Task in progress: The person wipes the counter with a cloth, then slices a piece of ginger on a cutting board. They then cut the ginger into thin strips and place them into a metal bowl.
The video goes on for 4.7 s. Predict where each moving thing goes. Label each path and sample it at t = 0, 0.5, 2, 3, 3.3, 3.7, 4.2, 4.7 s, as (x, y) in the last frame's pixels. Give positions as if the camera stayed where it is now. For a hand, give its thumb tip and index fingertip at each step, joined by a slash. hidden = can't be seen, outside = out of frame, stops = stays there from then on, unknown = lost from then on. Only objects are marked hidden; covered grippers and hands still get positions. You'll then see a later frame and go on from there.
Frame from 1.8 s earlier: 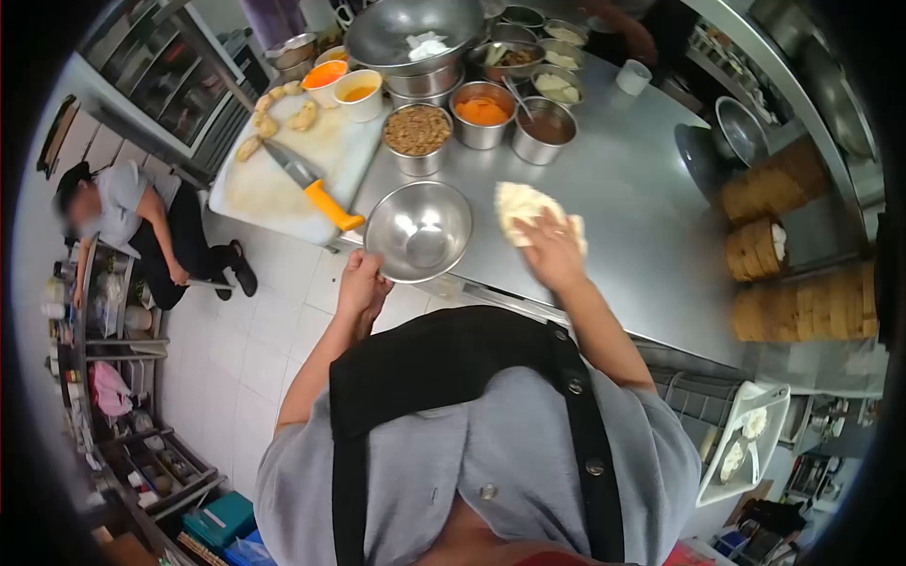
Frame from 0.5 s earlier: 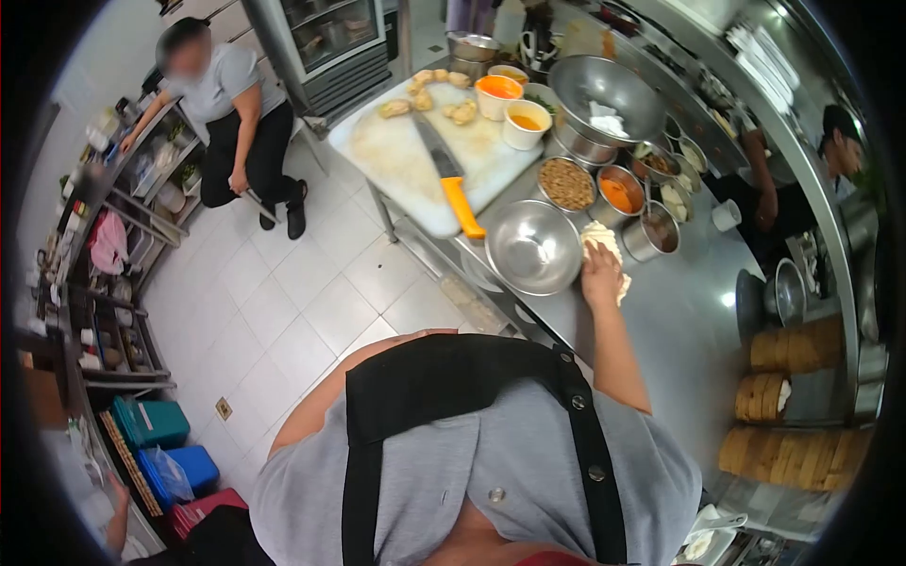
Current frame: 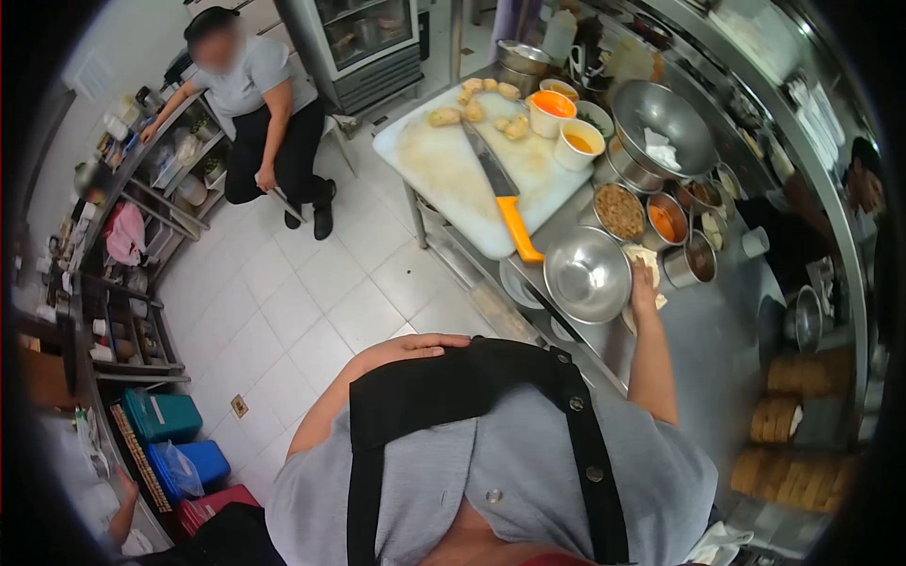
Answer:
orange-handled chef's knife: (503, 190) (503, 190) (434, 207) (412, 216) (502, 226) (497, 242) (498, 231) (500, 236)
large peeled ginger piece: (444, 116) (444, 116) (322, 70) (369, 66) (417, 95) (457, 170) stops
left hand: (448, 350)/(470, 346) (483, 308)/(496, 307) (327, 68)/(320, 59) (376, 80)/(363, 53) (424, 112)/(414, 80) (446, 182)/(461, 165) (455, 184)/(454, 166) (456, 175)/(455, 159)
right hand: (636, 268)/(635, 259) (632, 272)/(625, 264) (438, 207)/(433, 192) (434, 229)/(425, 203) (501, 268)/(514, 240) (493, 285)/(508, 269) (494, 270)/(502, 273) (496, 275)/(498, 276)

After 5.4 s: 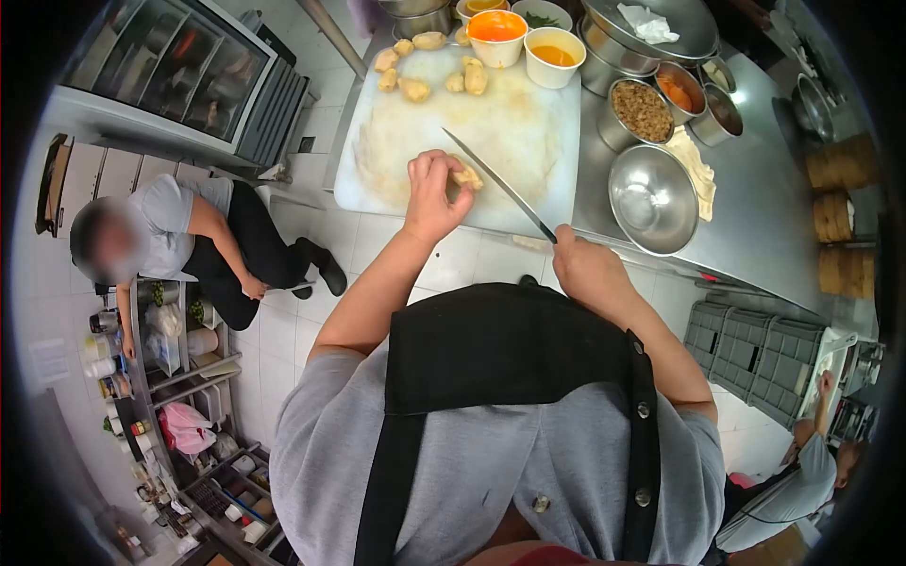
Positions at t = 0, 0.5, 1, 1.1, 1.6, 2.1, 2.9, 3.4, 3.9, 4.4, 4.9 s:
orange-handled chef's knife: (521, 202) (517, 207) (494, 187) (485, 179) (510, 203) (495, 188) (507, 199) (497, 191) (475, 171) (489, 183) (496, 191)
right hand: (565, 255)/(569, 249) (563, 260)/(565, 252) (539, 239)/(539, 230) (528, 226)/(527, 218) (554, 260)/(559, 249) (542, 241)/(541, 230) (554, 255)/(554, 245) (546, 244)/(545, 235) (519, 212)/(517, 206) (536, 236)/(536, 227) (544, 243)/(545, 234)

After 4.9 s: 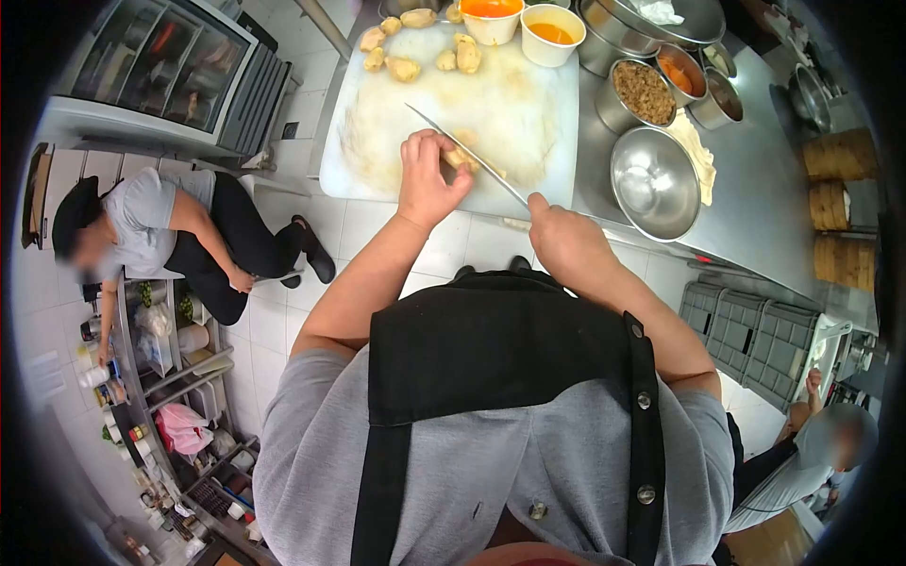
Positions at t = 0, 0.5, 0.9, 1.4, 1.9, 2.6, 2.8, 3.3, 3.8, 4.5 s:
orange-handled chef's knife: (494, 174) (474, 157) (467, 150) (501, 127) (566, 141) (699, 202) (711, 206) (712, 199) (691, 179) (554, 181)
large peeled ginger piece: (456, 157) (456, 156) (456, 158) (449, 170) (429, 159) stops
few thin ginger slices: hidden hidden hidden (512, 157) (515, 158) (590, 128) (648, 151) (637, 188) stops
left hand: (461, 168)/(448, 147) (458, 167)/(447, 147) (461, 169)/(447, 148) (449, 179)/(443, 160) (494, 174)/(518, 155) (601, 151)/(602, 124) (652, 172)/(658, 144) (469, 149)/(464, 130) (663, 184)/(668, 171) (463, 174)/(428, 137)
right hand: (546, 229)/(546, 219) (527, 206)/(524, 200) (512, 190)/(511, 183) (533, 177)/(544, 169) (576, 188)/(590, 182) (682, 245)/(684, 250) (693, 251)/(693, 256) (697, 245)/(696, 243) (676, 235)/(681, 239) (585, 227)/(589, 220)

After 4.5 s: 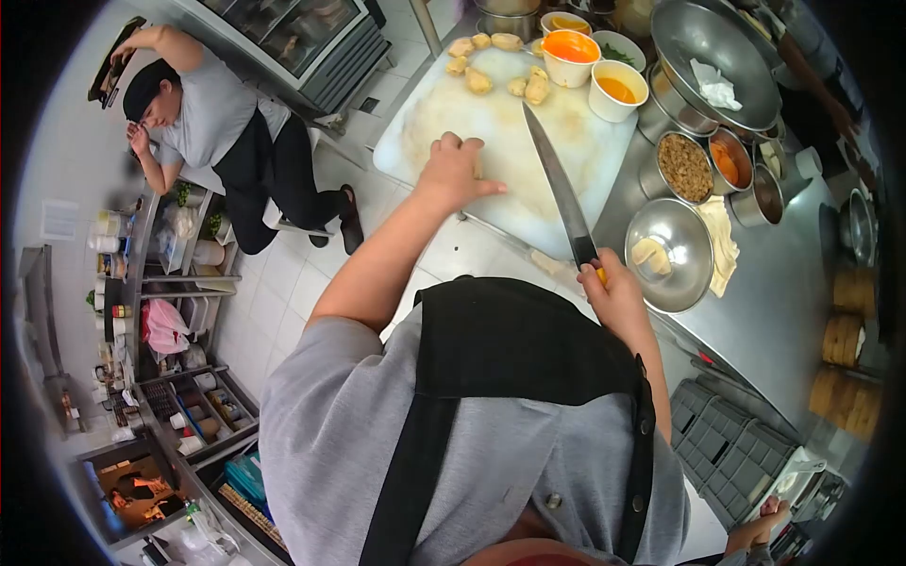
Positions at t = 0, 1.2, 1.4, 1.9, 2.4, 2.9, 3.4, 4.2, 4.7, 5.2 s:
orange-handled chef's knife: (572, 219) (565, 222) (557, 211) (562, 204) (559, 221) (536, 227) (536, 234) (530, 219) (525, 188) (530, 212)
large peeled ginger piece: (473, 168) (513, 191) (513, 192) (501, 192) (510, 187) stops
left hand: (496, 188)/(477, 146) (506, 207)/(520, 181) (509, 204)/(518, 183) (509, 206)/(498, 173) (509, 202)/(504, 169) stops
right hand: (586, 269)/(593, 266) (567, 264)/(577, 271) (562, 263)/(573, 268) (565, 253)/(576, 250) (564, 263)/(578, 266) (551, 290)/(557, 280) (545, 308)/(555, 295) (548, 289)/(553, 276) (543, 253)/(546, 241) (549, 277)/(553, 269)

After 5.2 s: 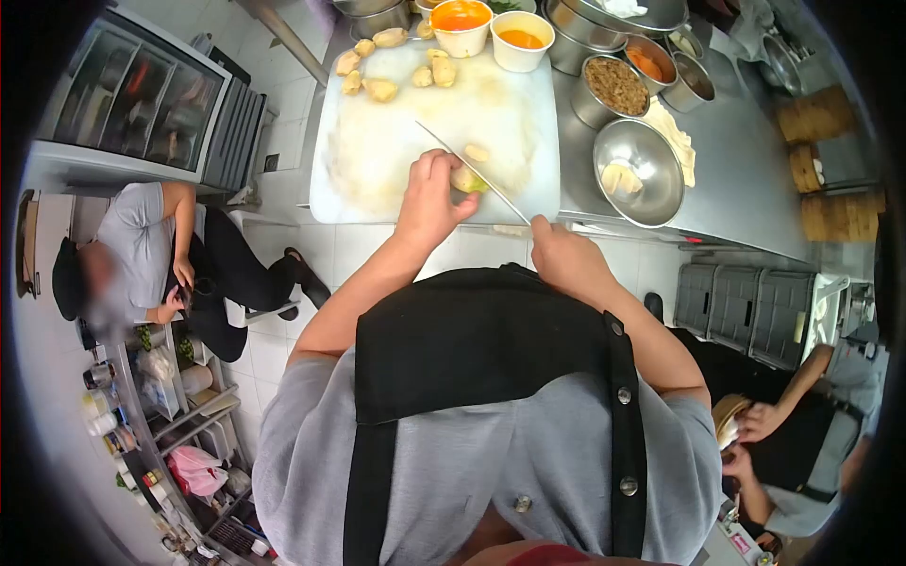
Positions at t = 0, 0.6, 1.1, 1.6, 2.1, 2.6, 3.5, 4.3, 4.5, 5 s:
orange-handled chef's knife: (497, 194) (470, 166) (485, 184) (468, 165) (483, 184) (463, 166) (472, 175) (474, 177) (471, 175) (458, 160)
right hand: (545, 247)/(544, 237) (518, 212)/(516, 202) (538, 239)/(536, 229) (517, 210)/(514, 202) (532, 236)/(534, 226) (513, 212)/(511, 202) (522, 223)/(523, 214) (523, 232)/(526, 218) (524, 231)/(524, 218) (508, 200)/(507, 194)

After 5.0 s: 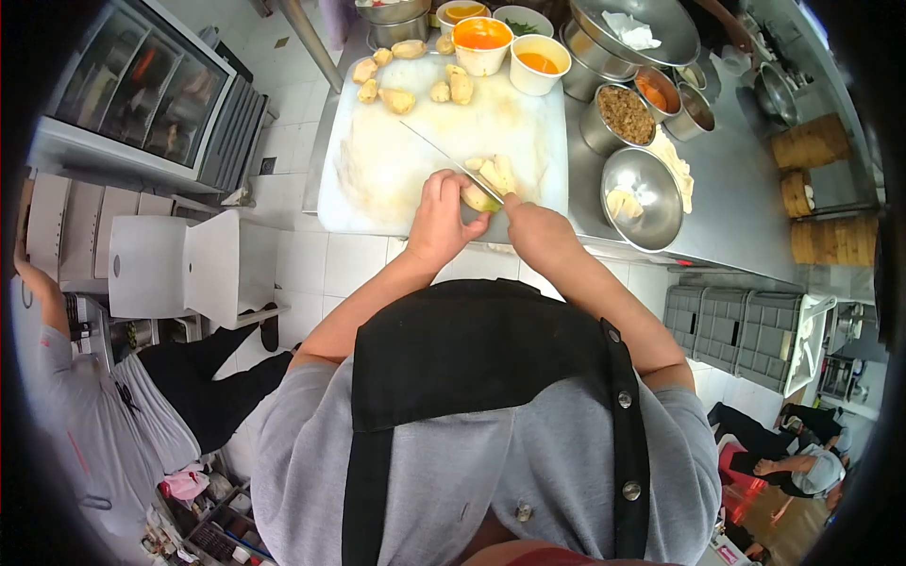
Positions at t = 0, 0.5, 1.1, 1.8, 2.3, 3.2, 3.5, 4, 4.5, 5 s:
orange-handled chef's knife: (473, 178) (483, 192) (475, 186) (482, 193) (471, 181) (534, 161) (580, 166) (611, 219) (656, 248) (709, 255)
pile of ginger slices: (494, 174) (494, 174) (494, 174) (494, 174) (494, 174) (494, 174) (494, 174) (500, 179) (504, 135) (643, 216)
left hand: (481, 213)/(464, 180) (484, 214)/(464, 182) (482, 214)/(462, 182) (482, 214)/(464, 182) (481, 215)/(462, 182) (504, 134)/(514, 116) (518, 140)/(524, 128) (491, 193)/(515, 165) (503, 151)/(518, 136) (662, 193)/(666, 173)
right hand: (520, 221)/(518, 215) (531, 245)/(533, 234) (526, 239)/(523, 226) (533, 245)/(530, 231) (516, 227)/(513, 218) (544, 200)/(539, 197) (575, 194)/(567, 186) (609, 258)/(607, 250) (648, 286)/(644, 279) (692, 289)/(690, 283)

